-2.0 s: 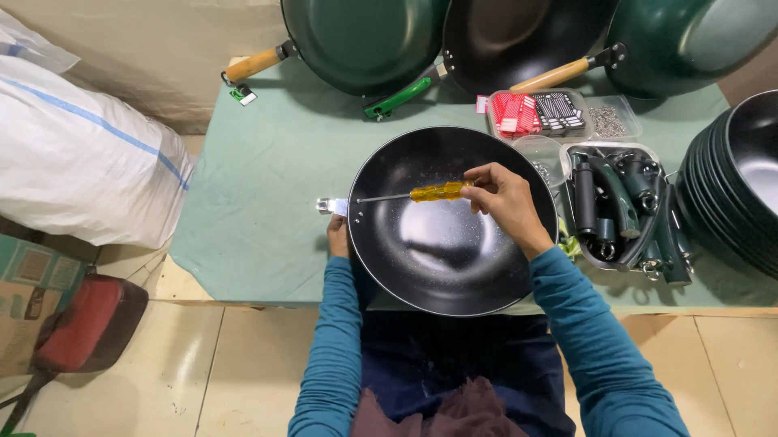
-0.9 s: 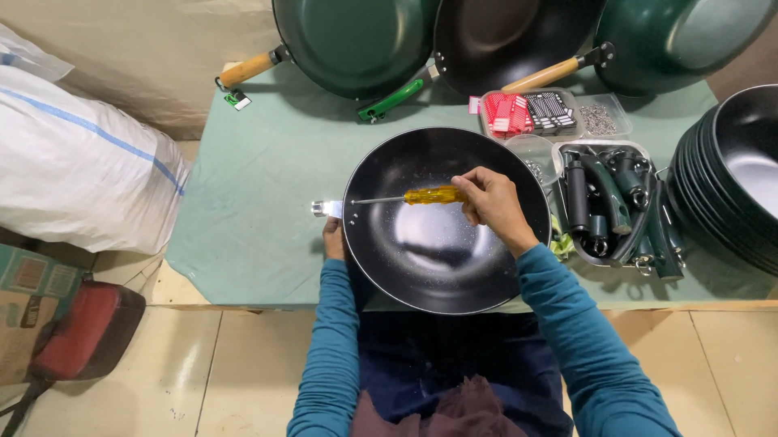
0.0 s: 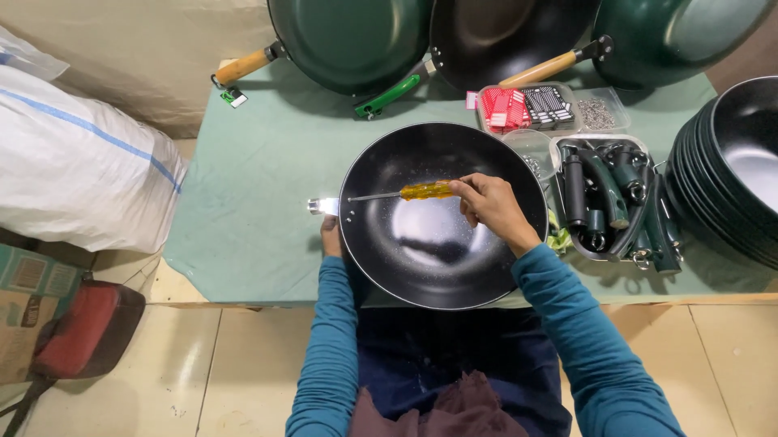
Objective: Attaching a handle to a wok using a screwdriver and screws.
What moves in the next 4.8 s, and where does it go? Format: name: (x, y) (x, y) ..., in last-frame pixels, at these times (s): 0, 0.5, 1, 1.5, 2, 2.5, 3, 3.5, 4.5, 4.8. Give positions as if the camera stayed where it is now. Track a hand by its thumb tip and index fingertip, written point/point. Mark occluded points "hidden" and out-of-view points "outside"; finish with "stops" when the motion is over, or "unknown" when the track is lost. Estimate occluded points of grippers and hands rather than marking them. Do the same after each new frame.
yellow-handled screwdriver: (415, 192) (416, 198) (417, 199) (419, 197) (417, 194) (417, 196) (419, 194) (419, 192) (418, 202) (419, 207)
right hand: (451, 183)/(454, 189) (457, 200)/(452, 181) (457, 195)/(457, 188) (456, 197)/(458, 186) (456, 184)/(458, 183) (458, 199)/(460, 183) (457, 190)/(458, 186) (452, 186)/(453, 182) (455, 196)/(451, 190) (452, 208)/(450, 197)

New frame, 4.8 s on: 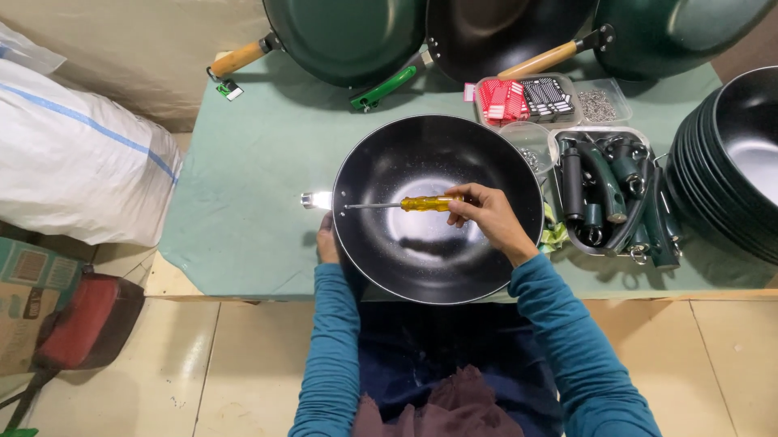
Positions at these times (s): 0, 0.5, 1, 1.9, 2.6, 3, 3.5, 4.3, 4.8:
yellow-handled screwdriver: (415, 204) (414, 209) (414, 201) (413, 210) (412, 209) (410, 204) (421, 208) (565, 229) (570, 253)
left hand: (340, 213)/(345, 210) (339, 214)/(344, 211) (333, 216)/(339, 212) (332, 221)/(336, 216) (335, 222)/(335, 218) (335, 223)/(334, 215) (327, 229)/(330, 224) (566, 265)/(564, 245) (571, 280)/(566, 265)
right hand: (449, 205)/(447, 194) (449, 215)/(447, 203) (448, 207)/(445, 192) (450, 209)/(448, 201) (449, 207)/(447, 197) (445, 190)/(449, 197) (457, 196)/(456, 196) (594, 270)/(598, 261) (579, 281)/(591, 276)

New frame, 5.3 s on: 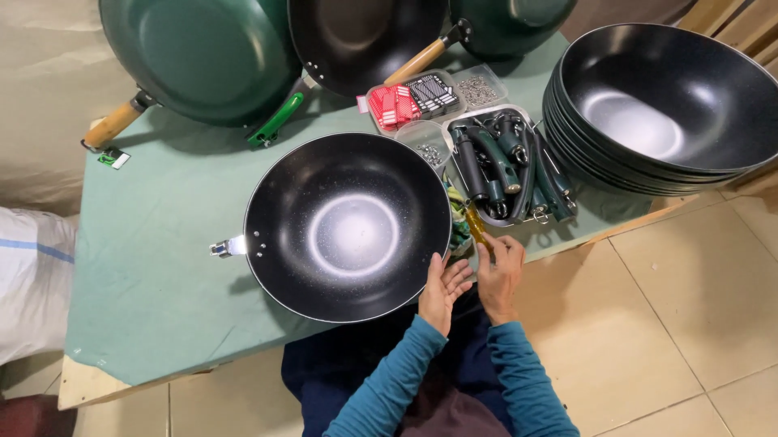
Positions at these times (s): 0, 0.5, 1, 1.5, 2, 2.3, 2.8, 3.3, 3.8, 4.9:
black wok with metal handle bracket: (348, 227) (350, 231) (339, 246) (316, 252) (294, 232) stops
left hand: (434, 255)/(450, 252) (390, 306)/(414, 300) (270, 299)/(271, 317) (227, 211)/(216, 200) (390, 239)/(388, 219) (398, 258)/(393, 234) (398, 255)/(391, 232) (414, 237)/(417, 212) (412, 237)/(418, 208) (458, 173)/(466, 162)
right hand: (480, 242)/(485, 233) (443, 188)/(444, 172) (421, 190)/(424, 184) (396, 267)/(402, 222) (356, 297)/(383, 255) (418, 266)/(422, 246) (419, 224)/(420, 207) (415, 228)/(417, 210) (434, 217)/(431, 199) (466, 177)/(467, 151)

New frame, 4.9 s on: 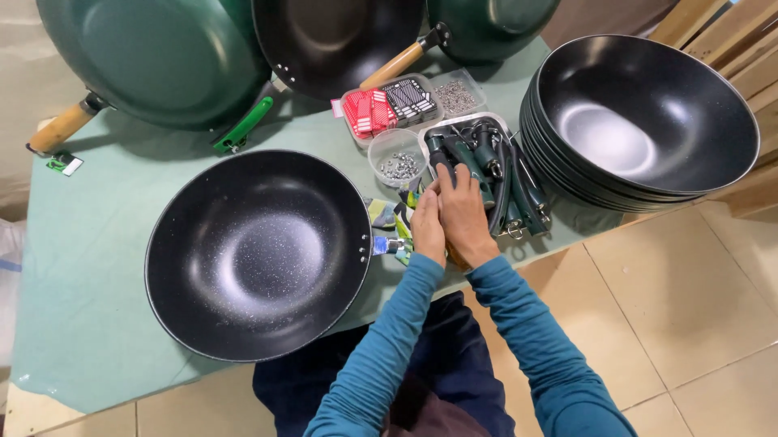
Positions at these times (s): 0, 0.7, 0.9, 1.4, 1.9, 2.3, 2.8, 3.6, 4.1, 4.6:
black cylindrical wok handle: (445, 176) (467, 242) (468, 245) (463, 247) (459, 243) (458, 246) (465, 243) (460, 239) stops
left hand: (432, 189)/(440, 176) (400, 245)/(400, 247) (395, 242)/(401, 247) (396, 239)/(403, 248) stops
right hand: (441, 190)/(442, 164) (501, 236)/(503, 222) (501, 238)/(500, 226) (497, 241)/(496, 229) (501, 225)/(499, 225) (496, 220)/(487, 220) (505, 220)/(489, 225) (503, 219)/(491, 222) (502, 218)/(492, 220) (493, 223)/(492, 219)

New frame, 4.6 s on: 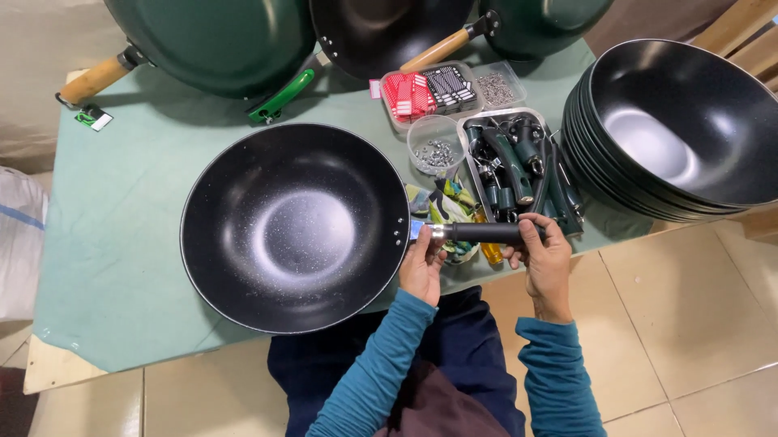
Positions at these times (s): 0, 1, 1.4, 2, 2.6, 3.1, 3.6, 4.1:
left hand: (426, 224)/(429, 238) (424, 224)/(428, 240) (420, 224)/(426, 234) (411, 224)/(410, 216) (413, 223)/(413, 214) stops
right hand: (526, 221)/(524, 217) (520, 222)/(518, 215) (506, 228)/(511, 209) (511, 226)/(521, 209) stops

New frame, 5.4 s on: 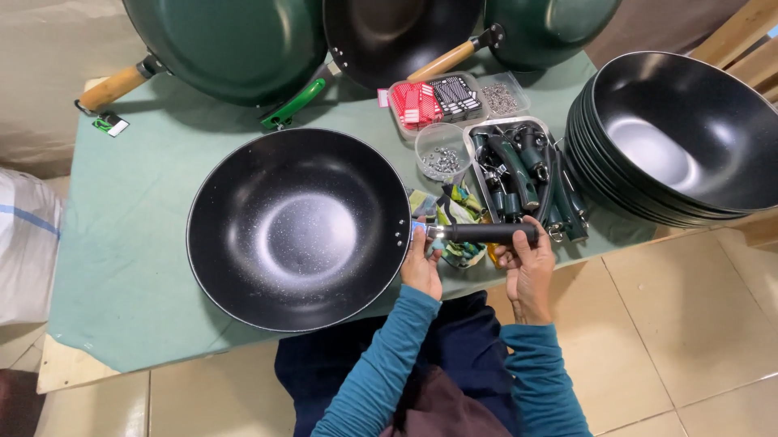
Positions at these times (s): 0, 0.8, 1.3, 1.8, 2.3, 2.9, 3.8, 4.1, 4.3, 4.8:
right hand: (518, 231)/(528, 218) (519, 236)/(527, 214) (501, 231)/(492, 223) (503, 235)/(491, 232) (496, 232)/(486, 237) (492, 228)/(486, 235) (486, 223)/(486, 232) (484, 229)/(486, 236) (482, 229)/(483, 236) (470, 223)/(474, 235)

